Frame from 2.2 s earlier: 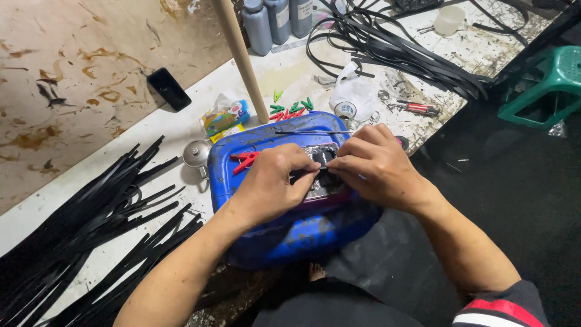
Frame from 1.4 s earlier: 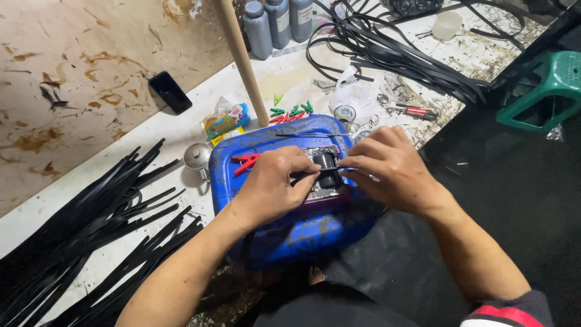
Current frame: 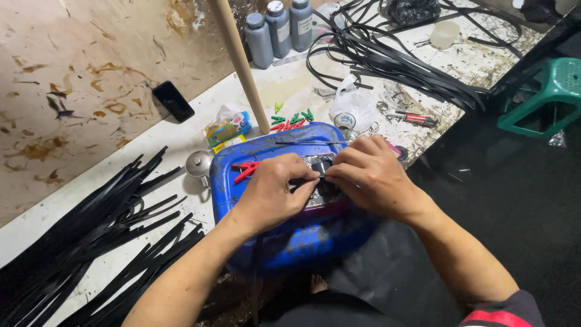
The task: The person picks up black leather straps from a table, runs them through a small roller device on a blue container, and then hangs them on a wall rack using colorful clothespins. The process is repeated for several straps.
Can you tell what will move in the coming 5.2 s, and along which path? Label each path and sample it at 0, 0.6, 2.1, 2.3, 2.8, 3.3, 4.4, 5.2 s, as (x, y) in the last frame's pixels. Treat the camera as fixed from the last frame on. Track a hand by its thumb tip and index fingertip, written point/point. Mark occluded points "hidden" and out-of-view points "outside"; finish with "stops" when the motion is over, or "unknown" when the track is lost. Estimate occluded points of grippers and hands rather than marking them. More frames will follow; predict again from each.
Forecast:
black leather strap: (322, 177) (330, 176) (331, 178) (338, 178) (360, 172) (376, 172) (384, 215) outside
left hand: (313, 183)/(318, 181) (313, 185)/(317, 183) (318, 182)/(323, 179) (316, 185)/(328, 178) (343, 211)/(347, 169) (353, 216)/(362, 166) (342, 226)/(338, 232) outside
right hand: (331, 176)/(335, 175) (350, 174)/(355, 176) (339, 175)/(343, 177) (350, 174)/(356, 177) (374, 169)/(377, 173) (386, 169)/(389, 174) (391, 214)/(398, 215) outside

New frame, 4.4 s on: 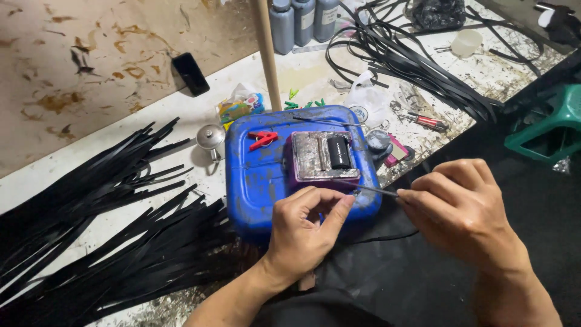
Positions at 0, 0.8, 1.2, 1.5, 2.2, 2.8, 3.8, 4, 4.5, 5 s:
black leather strap: (390, 193) outside outside outside outside outside hidden hidden hidden hidden
left hand: (349, 198)/(345, 204) outside outside outside outside outside outside outside unknown
right hand: (397, 195)/(403, 197) outside outside outside outside outside unknown

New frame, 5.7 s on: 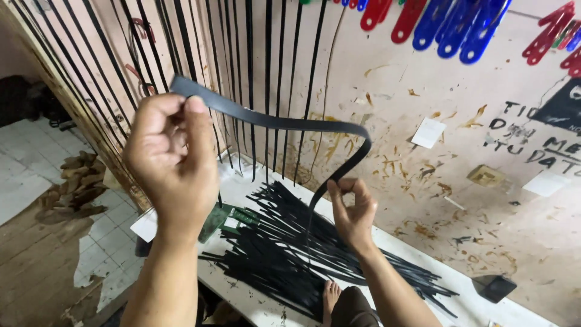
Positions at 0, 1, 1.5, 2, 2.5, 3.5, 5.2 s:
black leather strap: (363, 136) (203, 144) (195, 110) (206, 88) (222, 67) (239, 65) (211, 63)
left hand: (196, 106)/(202, 118) (214, 47)/(213, 56) (208, 38)/(208, 41) (224, 20)/(225, 23) outside outside (212, 51)/(209, 28)
right hand: (331, 186)/(335, 195) (305, 150)/(307, 151) outside outside outside outside outside

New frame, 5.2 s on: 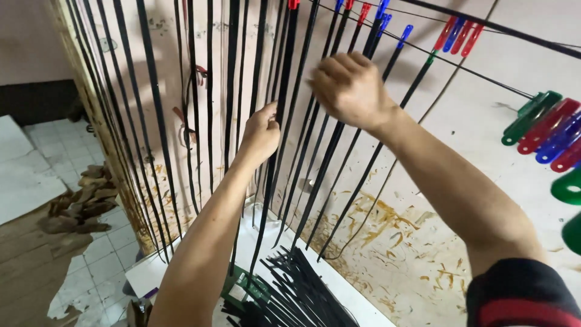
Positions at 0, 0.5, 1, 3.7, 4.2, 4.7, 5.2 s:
black leather strap: (274, 150) (274, 166) (275, 171) (308, 233) stops
blue clothespin: (454, 35) (452, 41) (466, 53) (528, 58) stops
red clothespin: (462, 37) (458, 49) (475, 57) (574, 70) stops
red clothespin: (472, 40) (465, 56) (482, 60) outside stops
left hand: (273, 126)/(275, 100) (277, 122)/(278, 90) (278, 123)/(274, 87) (408, 313)/(409, 268) outside/(436, 293) outside/(456, 316) outside
right hand: (342, 56)/(343, 71) (467, 16)/(465, 22) (482, 32)/(475, 32) unknown

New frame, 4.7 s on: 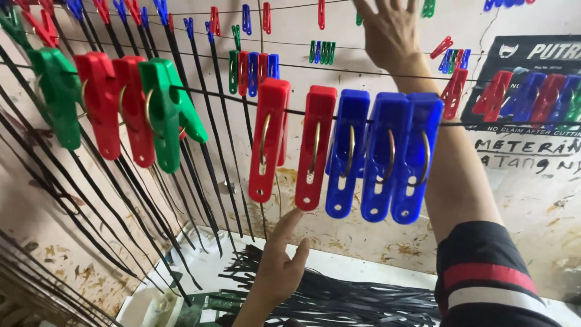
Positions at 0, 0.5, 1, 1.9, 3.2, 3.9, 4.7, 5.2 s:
left hand: (308, 239)/(304, 206) (324, 264)/(320, 226) (334, 320)/(328, 278) outside outside outside outside outside

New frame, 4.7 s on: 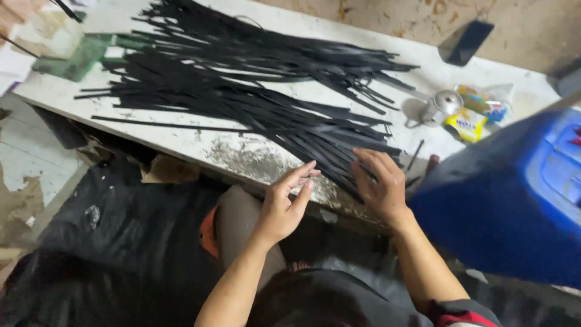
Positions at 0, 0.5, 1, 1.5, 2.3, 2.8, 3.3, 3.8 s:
black leather strap: hidden hidden hidden (276, 133) (296, 85) (307, 85) (369, 110) (349, 76)
left hand: (311, 183)/(316, 162) (324, 183)/(326, 165) (320, 146)/(321, 136) (324, 133)/(325, 124) (347, 99)/(348, 100) (361, 97)/(359, 95) (381, 88)/(378, 91) (368, 79)/(376, 80)
right hand: (355, 162)/(352, 151) (358, 161)/(357, 153) (324, 144)/(324, 138) (314, 152)/(316, 144) (371, 98)/(374, 91) (387, 90)/(398, 79) (359, 122)/(363, 114) (419, 91)/(433, 72)

